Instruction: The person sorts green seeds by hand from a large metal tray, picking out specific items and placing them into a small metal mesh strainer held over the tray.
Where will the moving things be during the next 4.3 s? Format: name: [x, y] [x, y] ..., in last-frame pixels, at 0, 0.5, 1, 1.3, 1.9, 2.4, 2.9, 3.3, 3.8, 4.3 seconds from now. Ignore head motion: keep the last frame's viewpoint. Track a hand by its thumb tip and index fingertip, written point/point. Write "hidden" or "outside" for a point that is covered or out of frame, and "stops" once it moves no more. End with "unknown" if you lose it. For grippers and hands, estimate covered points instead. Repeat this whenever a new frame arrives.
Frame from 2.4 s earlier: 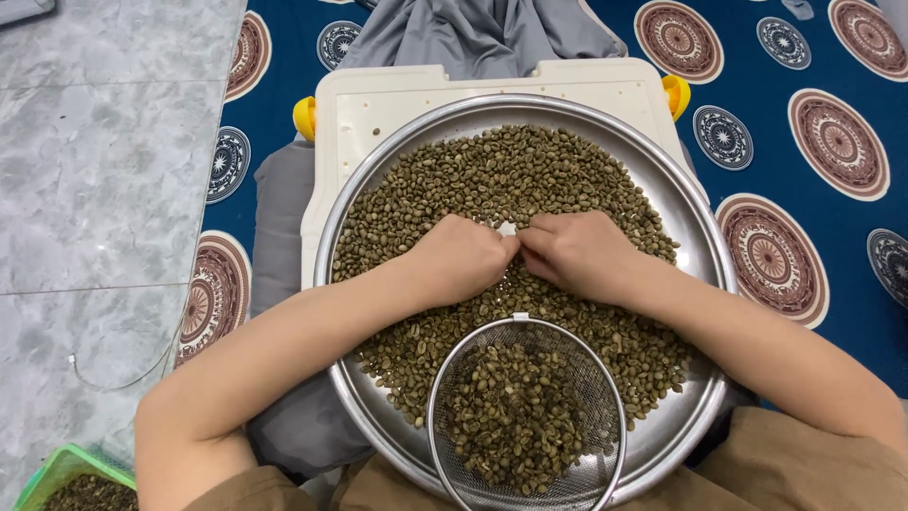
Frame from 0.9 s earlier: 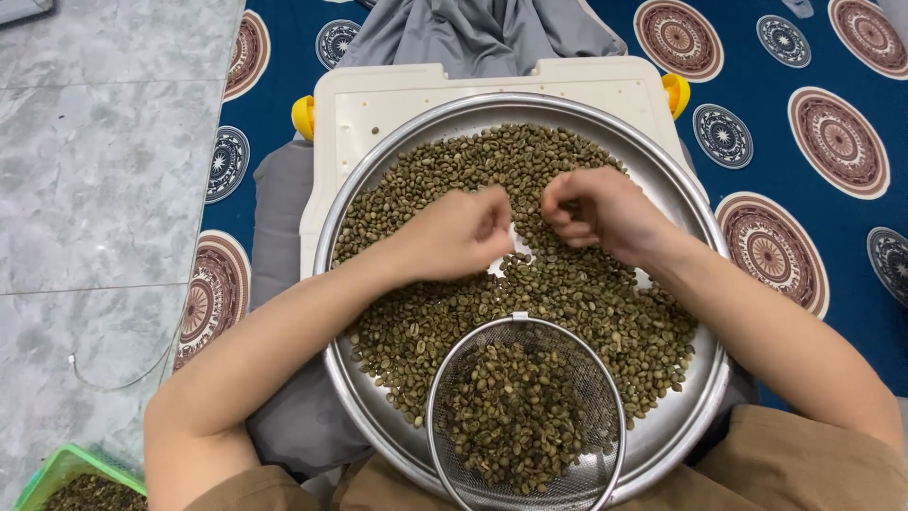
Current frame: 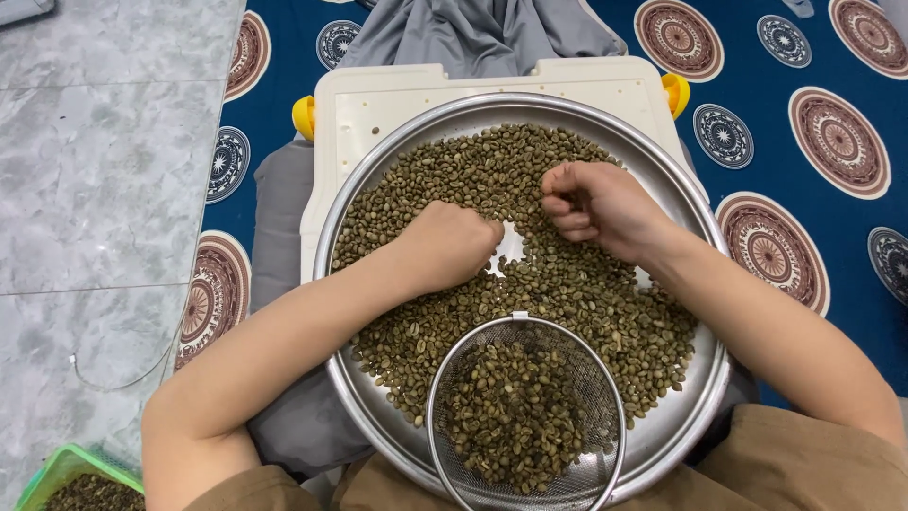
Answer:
left hand: [483, 238]/[485, 237] [463, 193]/[463, 220] [460, 193]/[467, 224] [485, 214]/[495, 214] [480, 221]/[487, 215] [486, 200]/[486, 205] [479, 202]/[484, 209] [468, 201]/[471, 200] [466, 211]/[468, 212] [486, 205]/[479, 207]
right hand: [556, 185]/[547, 189] [506, 244]/[499, 240] [496, 239]/[491, 235] [548, 163]/[535, 174] [519, 223]/[511, 215] [538, 181]/[529, 194] [545, 222]/[535, 215] [542, 222]/[540, 218] [549, 226]/[539, 223] [539, 211]/[536, 215]

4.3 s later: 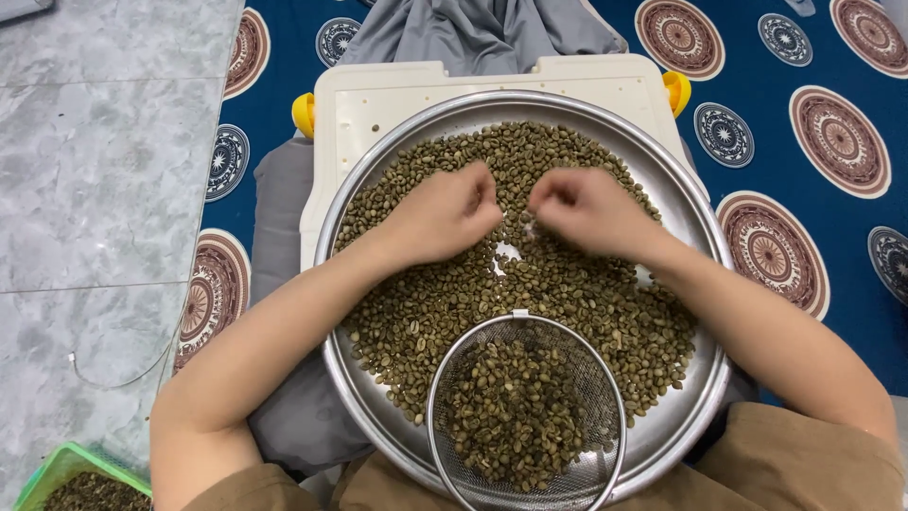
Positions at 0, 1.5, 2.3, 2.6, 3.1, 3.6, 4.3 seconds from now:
left hand: [487, 204]/[480, 206] [482, 201]/[483, 221] [496, 224]/[501, 220] [495, 201]/[497, 209] [477, 195]/[479, 214] [478, 204]/[482, 209] [481, 224]/[487, 218]
right hand: [540, 211]/[537, 214] [540, 215]/[521, 224] [540, 224]/[523, 219] [540, 226]/[527, 222] [531, 210]/[514, 203] [509, 215]/[504, 211] [528, 209]/[515, 203]

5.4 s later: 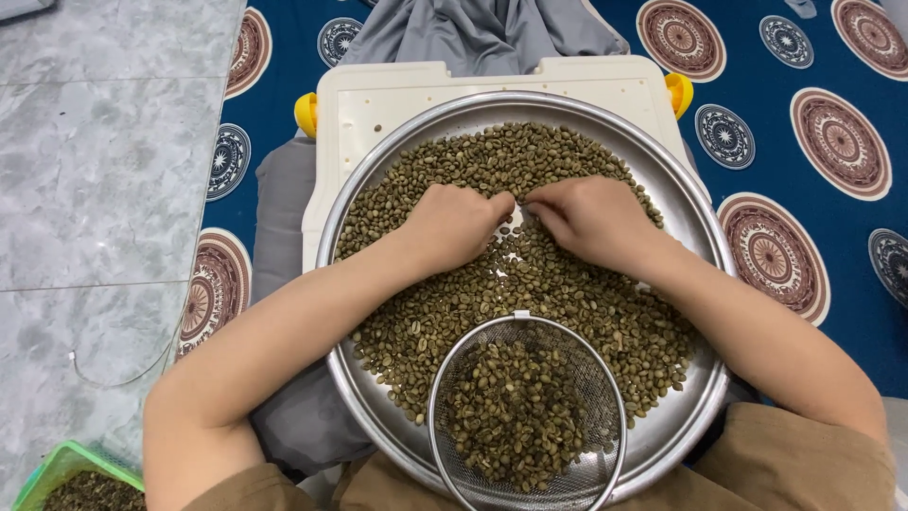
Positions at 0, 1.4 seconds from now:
left hand: [489, 212]/[505, 198] [488, 139]/[486, 179]
right hand: [541, 207]/[531, 202] [566, 168]/[542, 169]

